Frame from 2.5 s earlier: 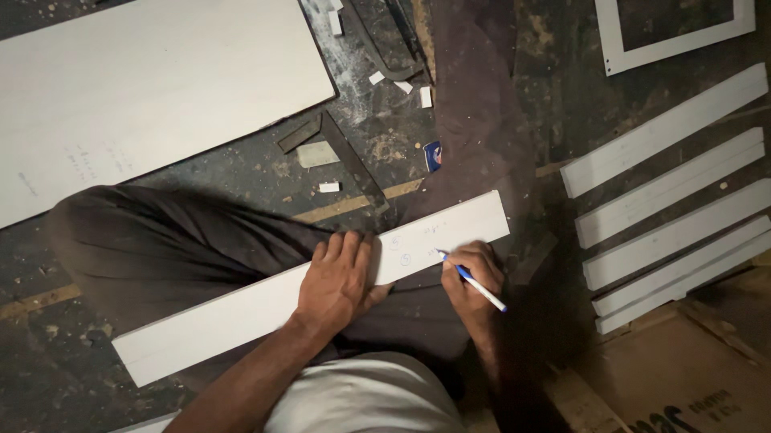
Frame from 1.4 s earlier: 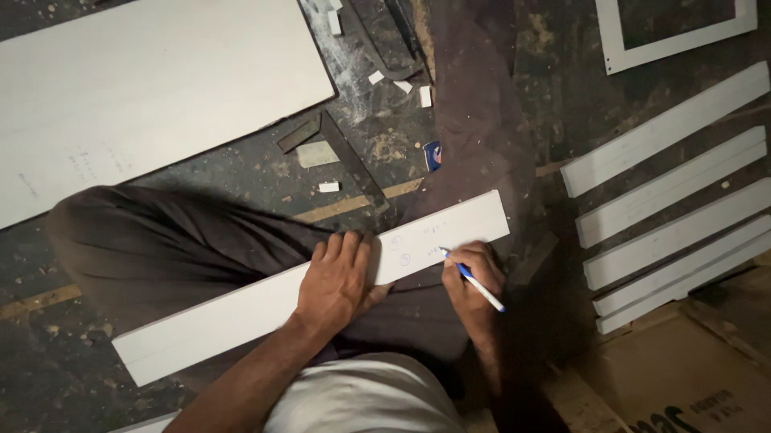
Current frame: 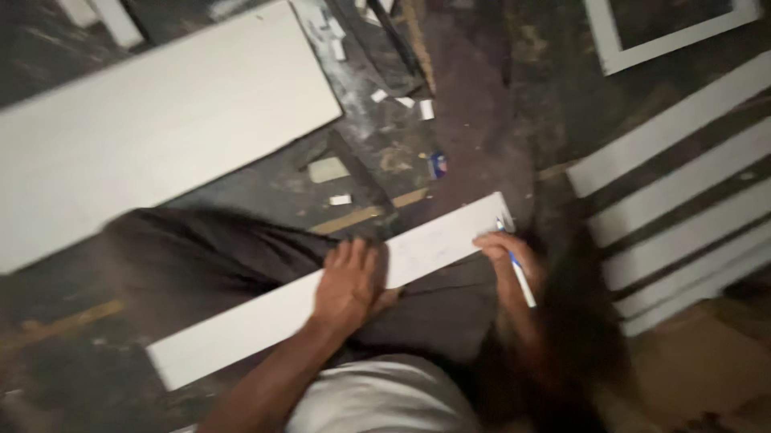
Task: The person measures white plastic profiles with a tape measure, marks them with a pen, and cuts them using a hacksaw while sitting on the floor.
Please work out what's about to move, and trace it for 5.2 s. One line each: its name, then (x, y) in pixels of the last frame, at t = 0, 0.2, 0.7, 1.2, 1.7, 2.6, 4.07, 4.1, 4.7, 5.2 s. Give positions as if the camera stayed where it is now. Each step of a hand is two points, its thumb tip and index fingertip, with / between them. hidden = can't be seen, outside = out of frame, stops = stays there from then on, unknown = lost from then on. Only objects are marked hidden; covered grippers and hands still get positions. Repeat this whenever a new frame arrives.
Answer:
blue and white pen: (518, 269) (475, 244) (498, 266) (548, 279) (631, 272) (606, 140) (419, 153) (421, 157) (437, 167) (416, 161)
pair of white plastic profiles: (328, 291) (329, 287) (356, 221) (539, 57) (687, 180) (688, 94) (574, 114) stops
left hand: (397, 291)/(375, 247) (394, 288)/(371, 240) (387, 271)/(414, 208) (548, 208)/(601, 190) (404, 191)/(416, 151) (421, 215)/(426, 188) (275, 239)/(267, 223) (280, 234)/(267, 220) outside outside
right hand: (495, 252)/(498, 233) (460, 266)/(457, 210) (480, 304)/(494, 238) (513, 277)/(563, 248) (610, 254)/(640, 250) (597, 127)/(633, 154) (397, 138)/(396, 144) (398, 139)/(396, 144) (413, 162)/(414, 163) (393, 157)/(396, 154)

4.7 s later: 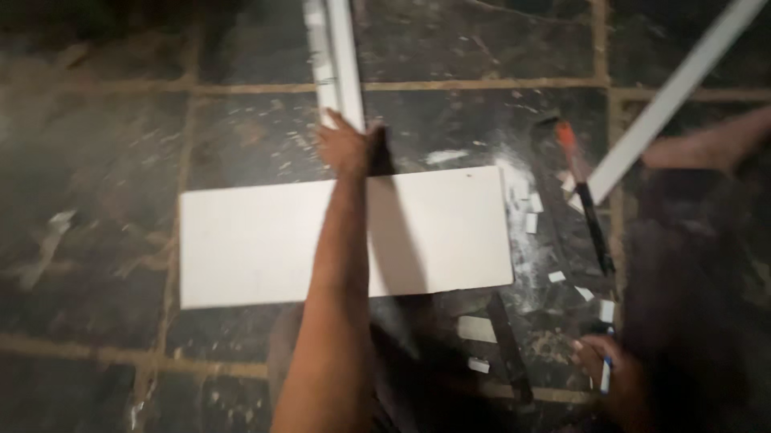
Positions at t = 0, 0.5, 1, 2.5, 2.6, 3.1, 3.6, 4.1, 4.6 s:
blue and white pen: (607, 364) (597, 355) outside outside outside outside outside outside (551, 394)
white plastic profile: (320, 54) (339, 40) (511, 306) outside outside outside outside outside (485, 389)
white plastic profile: (347, 58) (354, 51) (524, 341) outside stops
clear printed protective film strip: hidden hidden hidden (436, 429) (436, 427) outside outside outside outside
left hand: (379, 126)/(325, 108) (350, 142)/(314, 122) (409, 378)/(399, 330) (344, 404)/(322, 366) (350, 403)/(329, 371) (368, 370)/(365, 368) outside outside (218, 414)/(229, 406)
right hand: (581, 348)/(578, 347) (573, 342)/(575, 339) outside outside/(532, 431) outside outside (590, 428)/(557, 418) outside (528, 402)/(519, 384)

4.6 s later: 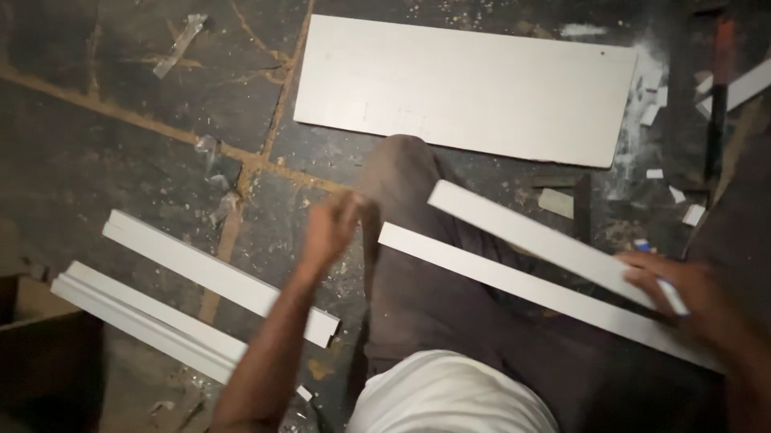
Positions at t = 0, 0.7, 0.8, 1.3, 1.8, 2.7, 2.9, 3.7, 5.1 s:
blue and white pen: (664, 281) (590, 276) (589, 277) (610, 295) (668, 323) (574, 110) (607, 124) (684, 175) (666, 158)
white plastic profile: (590, 262) (564, 279) (562, 279) (568, 270) (575, 274) (506, 94) stops
white plastic profile: (554, 295) (553, 297) (551, 296) (559, 291) (566, 294) (500, 110) (499, 106) (505, 113) (499, 111)
left hand: (354, 201)/(358, 203) (391, 235)/(390, 216) (391, 235)/(390, 216) (470, 264)/(470, 239) (504, 270)/(530, 239) (454, 121)/(465, 68) (437, 97)/(417, 78) (381, 79)/(365, 83) (355, 88)/(345, 75)
right hand: (636, 282)/(627, 269) (559, 276)/(549, 260) (556, 276)/(548, 258) (570, 317)/(587, 257) (639, 348)/(653, 282) (542, 150)/(555, 92) (567, 144)/(598, 101) (666, 160)/(691, 148) (668, 139)/(661, 137)

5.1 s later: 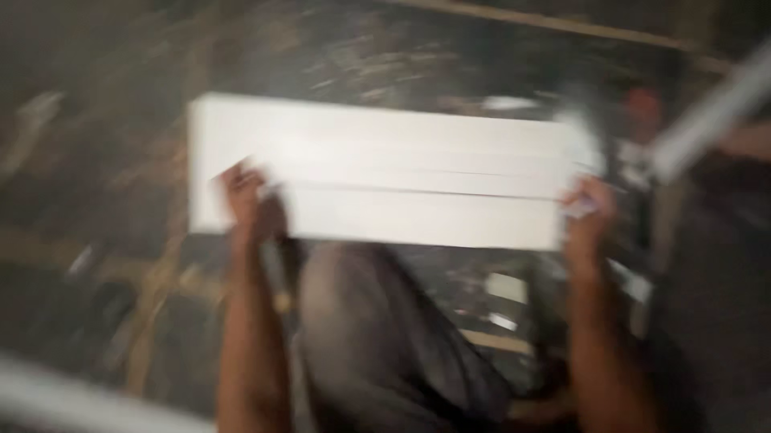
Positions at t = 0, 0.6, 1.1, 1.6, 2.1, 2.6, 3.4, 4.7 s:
blue and white pen: (583, 207) (586, 201) (585, 205) (582, 206) (582, 207) (583, 208) (618, 279) (591, 281)
white plastic profile: (416, 183) (416, 176) (416, 177) (416, 178) (415, 179) (417, 180) (426, 176) (464, 75)
left hand: (257, 168)/(242, 153) (258, 166)/(238, 155) (259, 165)/(241, 152) (259, 165)/(241, 152) (258, 167)/(240, 152) (259, 169)/(241, 156) (418, 179)/(410, 132) (492, 137)/(452, 128)
right hand: (582, 190)/(576, 185) (568, 191)/(588, 172) (564, 196)/(585, 176) (564, 197)/(586, 177) (562, 198)/(582, 178) (565, 198)/(585, 179) (601, 261)/(597, 251) (564, 275)/(577, 250)

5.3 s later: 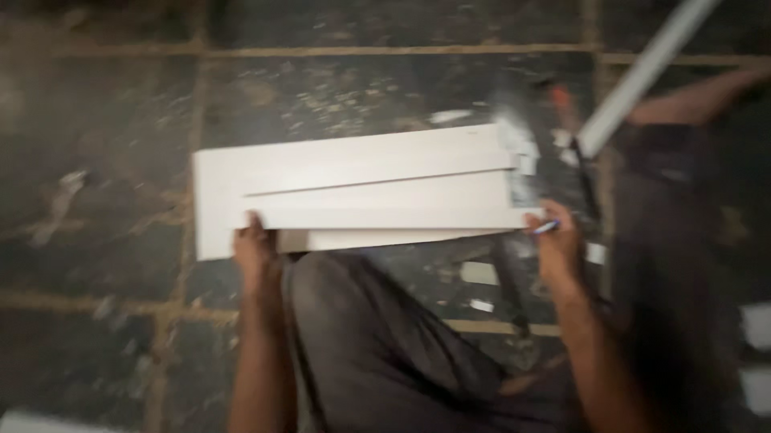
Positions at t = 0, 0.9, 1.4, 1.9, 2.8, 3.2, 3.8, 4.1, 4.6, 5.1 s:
blue and white pen: (546, 226) (546, 190) (551, 200) (557, 196) (550, 192) (549, 192) (546, 192) (572, 217) (575, 309) (609, 290)
white plastic profile: (392, 219) (394, 190) (392, 192) (386, 192) (400, 187) (396, 188) (394, 185) (400, 193) (399, 187) (406, 191)
left hand: (247, 211)/(255, 215) (268, 197)/(245, 192) (274, 201)/(252, 193) (278, 196)/(255, 195) (269, 195)/(248, 189) (268, 193)/(246, 188) (269, 195)/(248, 191) (279, 192)/(252, 185) (438, 204)/(423, 149) (433, 209)/(424, 160)
right hand: (530, 220)/(541, 207) (531, 184)/(546, 163) (544, 187)/(550, 171) (538, 190)/(554, 170) (544, 177)/(551, 162) (534, 185)/(550, 163) (532, 183)/(547, 162) (559, 203)/(571, 186) (556, 295)/(560, 276) (584, 279)/(583, 278)

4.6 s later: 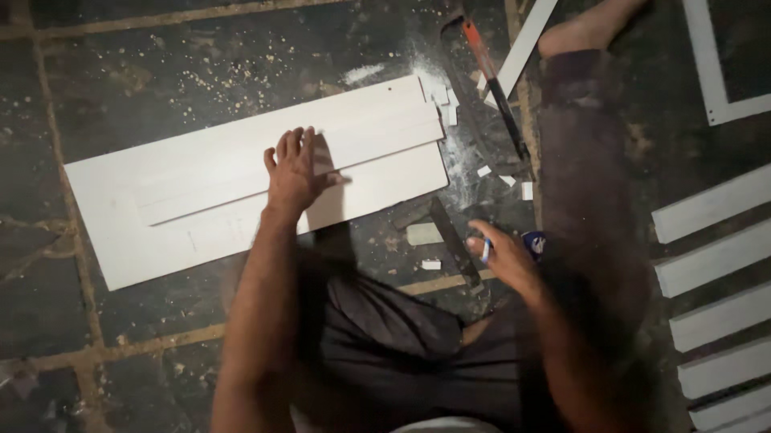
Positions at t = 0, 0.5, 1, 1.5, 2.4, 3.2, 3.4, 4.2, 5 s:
blue and white pen: (487, 250) (510, 225) (501, 229) (501, 219) (348, 145) (349, 145) (346, 144) (356, 156) (357, 157)
left hand: (340, 182)/(308, 129) (336, 189)/(313, 140) (335, 189)/(312, 144) (281, 142)/(276, 125) (320, 180)/(290, 132) stops
right hand: (468, 241)/(469, 223) (486, 221)/(488, 219) (479, 224)/(478, 220) (482, 216)/(484, 207) (329, 143)/(333, 138) (332, 143)/(333, 139) (330, 142)/(332, 137) (337, 155)/(339, 152) (337, 156)/(338, 155)

